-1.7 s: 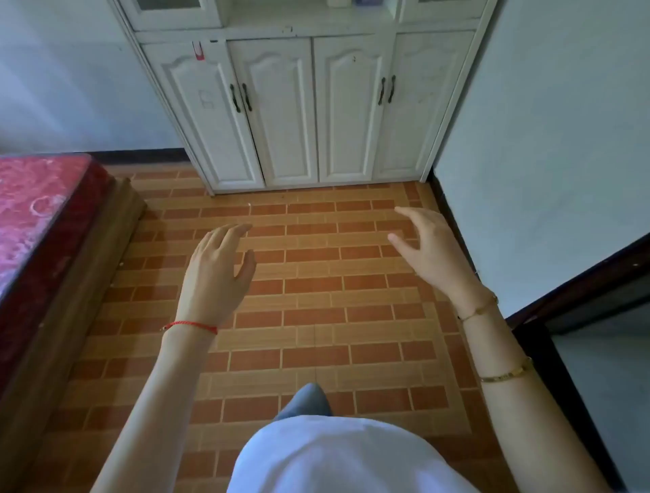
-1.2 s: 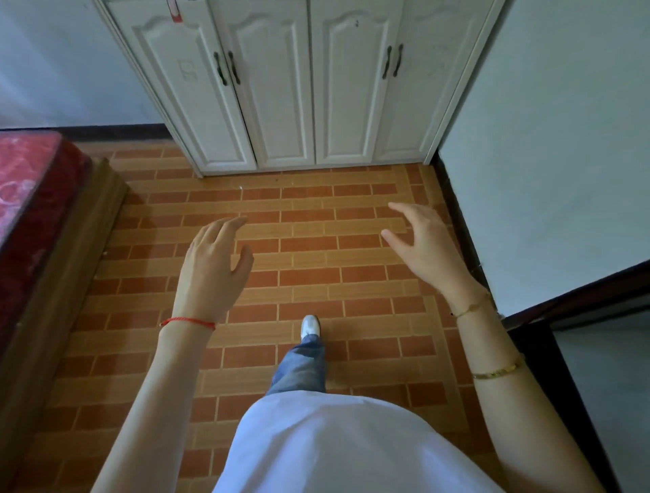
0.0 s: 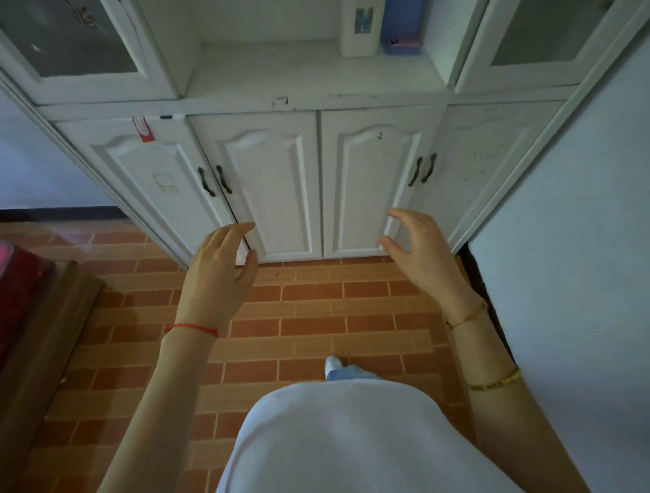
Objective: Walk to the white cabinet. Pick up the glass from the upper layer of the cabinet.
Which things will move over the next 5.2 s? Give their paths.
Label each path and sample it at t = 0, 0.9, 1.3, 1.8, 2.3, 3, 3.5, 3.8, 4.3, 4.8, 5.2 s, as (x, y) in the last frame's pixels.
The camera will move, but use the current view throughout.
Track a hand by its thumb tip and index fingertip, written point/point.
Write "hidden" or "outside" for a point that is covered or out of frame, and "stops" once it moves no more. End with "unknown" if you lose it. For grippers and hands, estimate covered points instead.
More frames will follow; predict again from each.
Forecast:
left hand: (251, 254)/(250, 226) (276, 92)/(274, 76) (276, 48)/(276, 32) outside outside outside outside outside outside outside outside
right hand: (380, 238)/(388, 210) (358, 94)/(362, 78) (349, 50)/(356, 34) outside outside outside unknown

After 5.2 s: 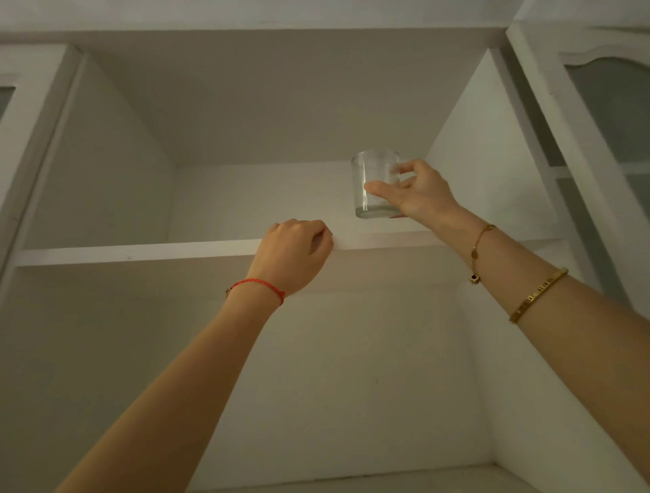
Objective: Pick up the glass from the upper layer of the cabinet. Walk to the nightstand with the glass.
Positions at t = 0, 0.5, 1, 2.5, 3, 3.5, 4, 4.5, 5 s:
clear drinking glass: (377, 184) (333, 246) (264, 484) hidden hidden hidden hidden hidden hidden
left hand: (321, 228)/(319, 247) (266, 279)/(278, 271) outside/(176, 492) unknown
right hand: (364, 182)/(390, 169) (318, 250)/(335, 241) outside/(278, 438) unknown

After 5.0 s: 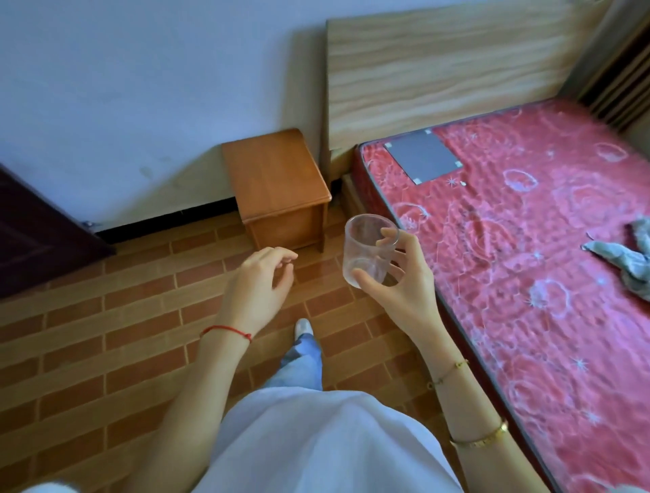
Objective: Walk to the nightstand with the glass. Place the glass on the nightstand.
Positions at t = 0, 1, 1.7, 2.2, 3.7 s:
clear drinking glass: (368, 251) (312, 76) (280, 84) (277, 124) (268, 139)
left hand: (288, 267)/(296, 259) (265, 99)/(265, 97) (249, 107)/(245, 104) (258, 163)/(252, 158) (260, 173)/(252, 166)
right hand: (355, 272)/(382, 232) (306, 85)/(319, 67) (275, 90)/(285, 80) (273, 131)/(282, 120) (266, 147)/(272, 135)

